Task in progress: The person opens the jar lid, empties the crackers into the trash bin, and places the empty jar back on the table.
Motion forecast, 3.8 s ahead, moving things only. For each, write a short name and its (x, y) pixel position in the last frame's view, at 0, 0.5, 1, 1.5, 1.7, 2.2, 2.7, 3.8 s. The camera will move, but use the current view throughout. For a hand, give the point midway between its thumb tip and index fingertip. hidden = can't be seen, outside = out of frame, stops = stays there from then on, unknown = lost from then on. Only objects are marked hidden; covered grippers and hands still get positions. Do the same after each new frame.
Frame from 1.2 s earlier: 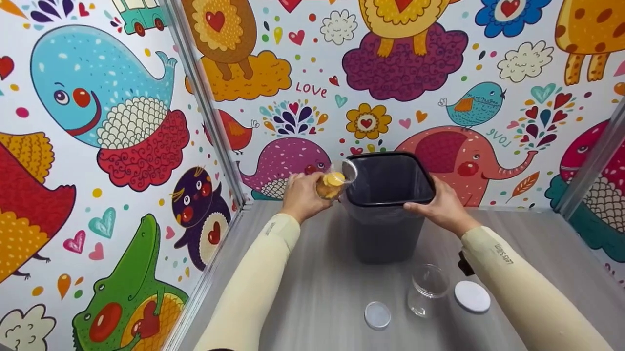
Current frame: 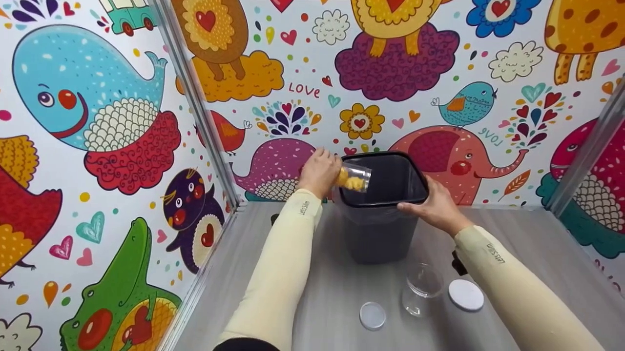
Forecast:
small clear plastic jar: (352, 177) (359, 182) (362, 184) (359, 169) (354, 166) (322, 177) (311, 228) (338, 269)
bunch of yellow round crackers: (350, 180) (361, 188) hidden hidden hidden hidden hidden hidden
left hand: (333, 169) (351, 165) (357, 163) (341, 159) (331, 169) (322, 192) (318, 243) (336, 286)

